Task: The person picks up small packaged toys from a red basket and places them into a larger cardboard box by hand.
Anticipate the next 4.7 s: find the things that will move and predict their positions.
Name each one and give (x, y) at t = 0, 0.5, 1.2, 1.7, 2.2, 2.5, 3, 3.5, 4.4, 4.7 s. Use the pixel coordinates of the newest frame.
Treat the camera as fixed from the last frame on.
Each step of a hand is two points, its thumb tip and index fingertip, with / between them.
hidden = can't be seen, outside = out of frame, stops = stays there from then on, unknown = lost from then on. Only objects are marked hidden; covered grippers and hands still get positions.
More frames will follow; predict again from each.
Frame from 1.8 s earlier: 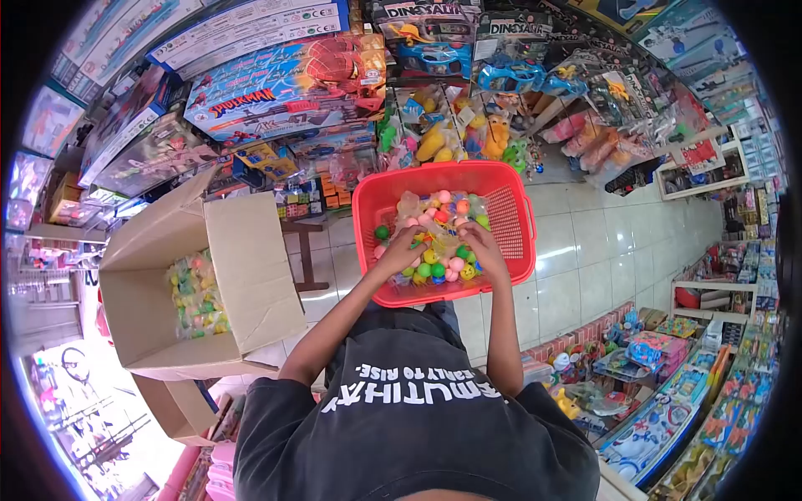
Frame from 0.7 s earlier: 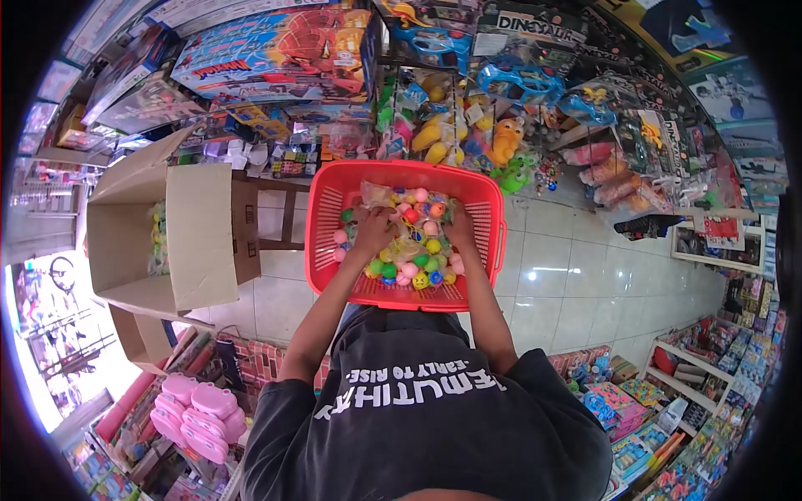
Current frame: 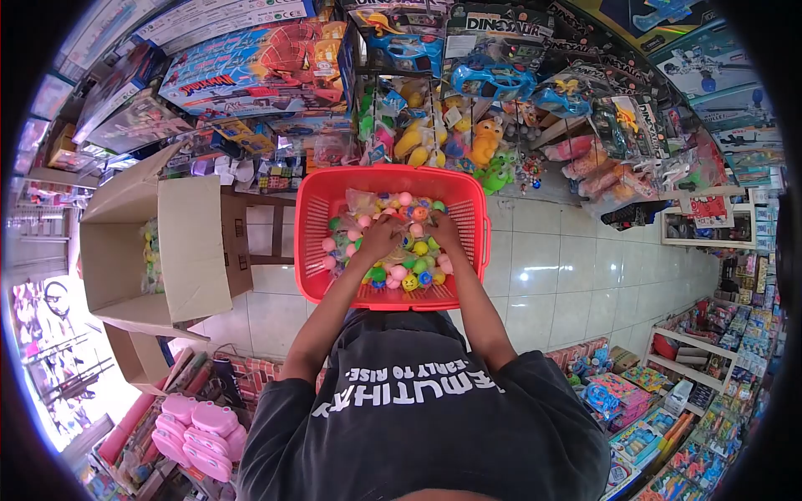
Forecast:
bag of yellow smiley balls: hidden hidden hidden (373, 227) (364, 227) (369, 228) (378, 232) (353, 235) (302, 348) (295, 397)
bag of orange balls: (419, 219) (419, 219) (419, 219) (419, 219) (417, 210) (417, 210) (418, 212) (399, 253) (325, 389) (320, 428)
left hand: (400, 237)/(400, 221) (402, 234)/(398, 210) (400, 241)/(402, 215) (370, 227)/(373, 221) (367, 223)/(370, 218) (374, 225)/(376, 221) (381, 231)/(384, 229) (357, 228)/(365, 218) (310, 359)/(315, 341) (301, 404)/(303, 388)
right hand: (425, 226)/(430, 213) (426, 219)/(426, 216) (421, 232)/(412, 231) (422, 211)/(419, 208) (406, 223)/(426, 201) (403, 220)/(429, 200) (419, 216)/(432, 204) (415, 238)/(411, 237) (336, 379)/(314, 363) (319, 415)/(306, 407)

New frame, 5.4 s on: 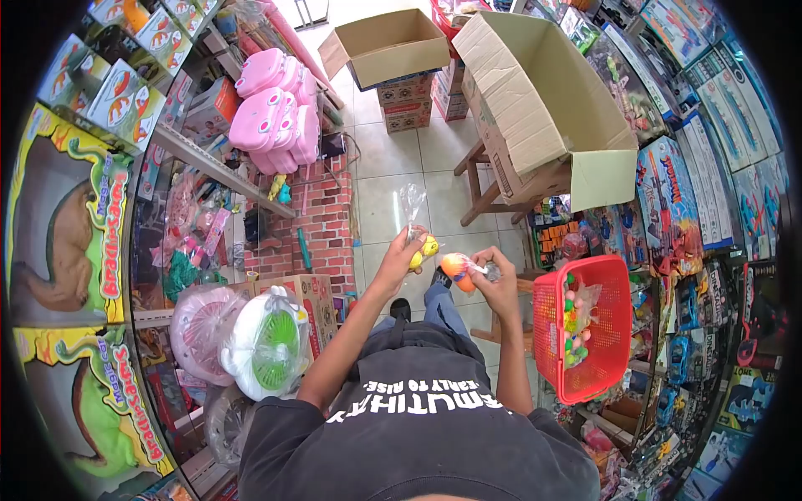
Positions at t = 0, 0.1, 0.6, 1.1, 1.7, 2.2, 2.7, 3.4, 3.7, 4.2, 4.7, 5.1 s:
bag of yellow smiley balls: (420, 244) (425, 231) (491, 142) (503, 81) (511, 55) (545, 42) (556, 60) (545, 91) (543, 100) (548, 105) (555, 117) (550, 123)
bag of orange balls: (461, 271) (477, 250) (559, 161) (573, 107) (552, 104) (562, 102) (548, 119) (527, 132) stops
left hand: (422, 235)/(426, 234) (427, 224)/(431, 223) (486, 128)/(489, 135) (498, 68)/(502, 77) (500, 42)/(505, 46) (548, 35)/(552, 47) (566, 54)/(564, 66) (557, 88)/(551, 99) (554, 97)/(552, 102) (559, 105)/(557, 112) (537, 121)/(534, 127) (516, 129)/(525, 140)
right hand: (472, 271)/(481, 269) (485, 253)/(495, 252) (563, 164)/(573, 160) (580, 108)/(588, 113) (554, 105)/(562, 109) (566, 110)/(571, 99) (550, 120)/(546, 115) (525, 133)/(525, 132) (551, 106)/(550, 108) (556, 103)/(555, 107) (560, 118)/(562, 126) (555, 128)/(559, 131)

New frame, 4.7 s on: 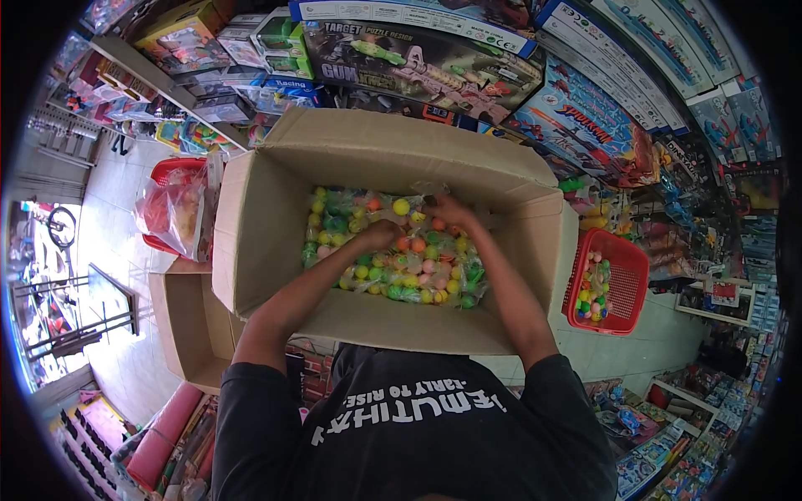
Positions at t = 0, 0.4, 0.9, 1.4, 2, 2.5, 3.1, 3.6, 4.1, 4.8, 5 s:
left hand: (401, 231)/(400, 229) (397, 260)/(412, 251) (388, 240)/(398, 232) (394, 249)/(405, 231) (384, 243)/(395, 227) (341, 380)/(347, 358) (372, 378)/(372, 368) (391, 386)/(393, 383) (436, 371)/(434, 370) (533, 360)/(531, 356) (572, 354)/(571, 350)
right hand: (418, 209)/(421, 199) (421, 213)/(422, 201) (421, 240)/(414, 224) (417, 243)/(414, 227) (427, 234)/(425, 223) (415, 345)/(376, 322) (396, 421)/(377, 403) (456, 350)/(457, 345) (506, 368)/(504, 366) (547, 376)/(542, 375) (557, 366)/(553, 364)

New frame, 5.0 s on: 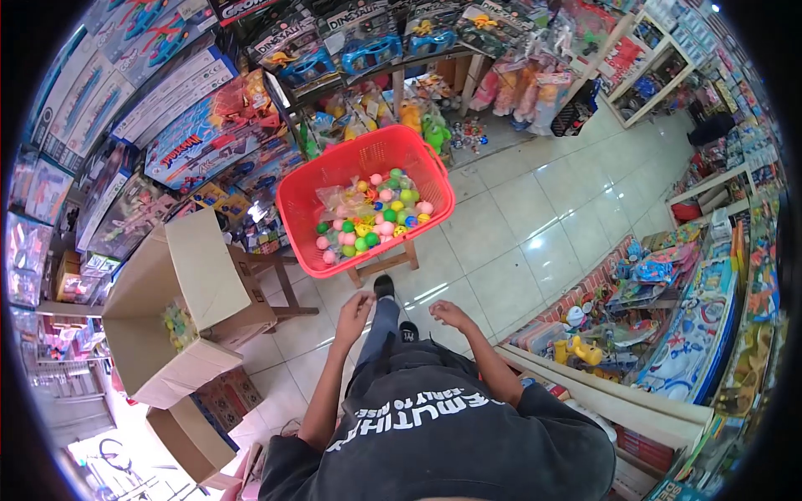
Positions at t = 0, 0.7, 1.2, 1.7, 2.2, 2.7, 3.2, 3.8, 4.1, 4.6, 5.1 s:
bag of green balls with blue ring: hidden (392, 183) (392, 183) (388, 185) (394, 178) (398, 188) (392, 195) (365, 190) (363, 195) (363, 193) (347, 199)
bag of green balls with yellow cord: hidden hidden hidden hidden hidden (389, 185) (389, 185) (389, 185) (389, 185) (390, 184) (367, 193)
left hand: (370, 301)/(372, 297) (370, 203)/(372, 195) (387, 200)/(389, 186) (388, 204)/(389, 188) (396, 195)/(393, 167) (405, 198)/(406, 186) (386, 185)/(389, 187) (356, 182)/(361, 183) (358, 188)/(362, 186) (359, 185)/(364, 184) (343, 189)/(350, 185)
right hand: (431, 312)/(430, 313) (403, 191)/(401, 193) (405, 188)/(402, 178) (402, 188)/(401, 179) (393, 182)/(397, 178) (402, 183)/(403, 182) (398, 187)/(401, 180) (387, 196)/(386, 186) (391, 198)/(388, 185) (398, 188)/(398, 180) (378, 190)/(375, 185)

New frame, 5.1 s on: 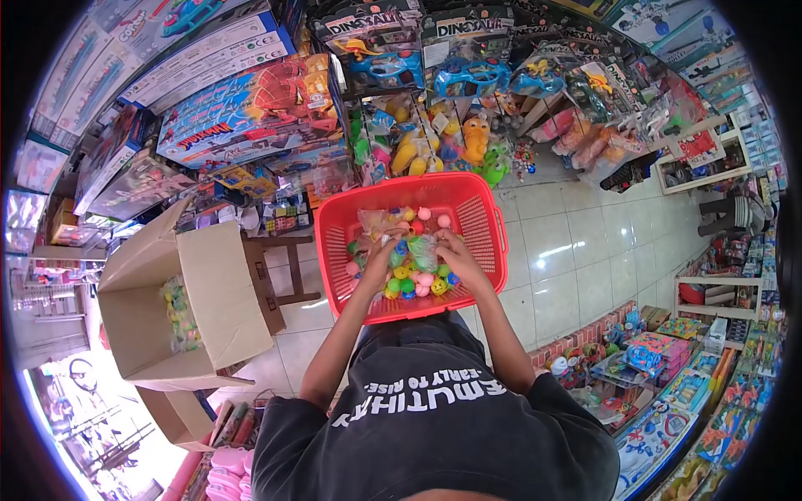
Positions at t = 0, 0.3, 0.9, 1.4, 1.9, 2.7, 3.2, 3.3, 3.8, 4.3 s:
bag of green balls with blue ring: (399, 250) (404, 275) (406, 350) (353, 401) (267, 437) (185, 437) (126, 378) (120, 367) (115, 335) (116, 324)
bag of green balls with yellow cord: (422, 252) (422, 274) (420, 344) (380, 385) (283, 437) (200, 439) (131, 351) (130, 332) (164, 292) (178, 282)
left hand: (396, 238)/(404, 231) (408, 260)/(416, 248) (394, 329)/(409, 317) (338, 413)/(346, 373) (260, 441)/(263, 414) (166, 447)/(182, 418) (106, 398)/(122, 359) (99, 388)/(119, 348) (107, 329)/(117, 321) (108, 312)/(119, 312)
right hand: (434, 249)/(432, 240) (433, 261)/(427, 253) (429, 340)/(421, 314) (389, 364)/(379, 352) (297, 418)/(298, 411) (211, 419)/(208, 415) (147, 340)/(149, 330) (150, 326)/(148, 312) (184, 284)/(181, 277) (201, 280)/(198, 279)

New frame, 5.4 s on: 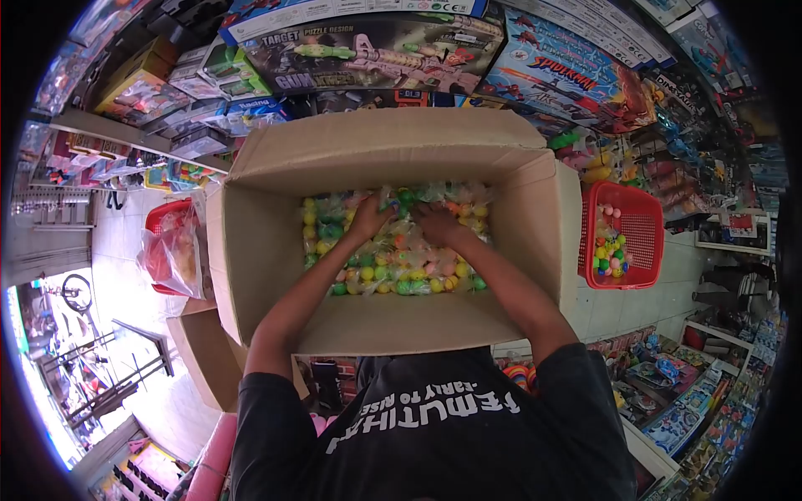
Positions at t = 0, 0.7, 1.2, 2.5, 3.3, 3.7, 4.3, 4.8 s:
bag of green balls with blue ring: (396, 203) (412, 199) stops
bag of green balls with yellow cord: (426, 195) (426, 195) (426, 195) (421, 211) (424, 200) stops
left hand: (397, 209)/(391, 194) (411, 206)/(411, 185) (414, 207)/(400, 181) (416, 217)/(404, 199) (411, 308)/(401, 266) (393, 388)/(401, 373) (391, 360)/(389, 359) (451, 330)/(447, 325)
right hand: (428, 233)/(413, 209) (432, 240)/(416, 213) (431, 238)/(417, 213) (445, 209)/(437, 193) (450, 267)/(433, 247) (460, 399)/(446, 393) (481, 339)/(481, 337) (521, 342)/(519, 340)

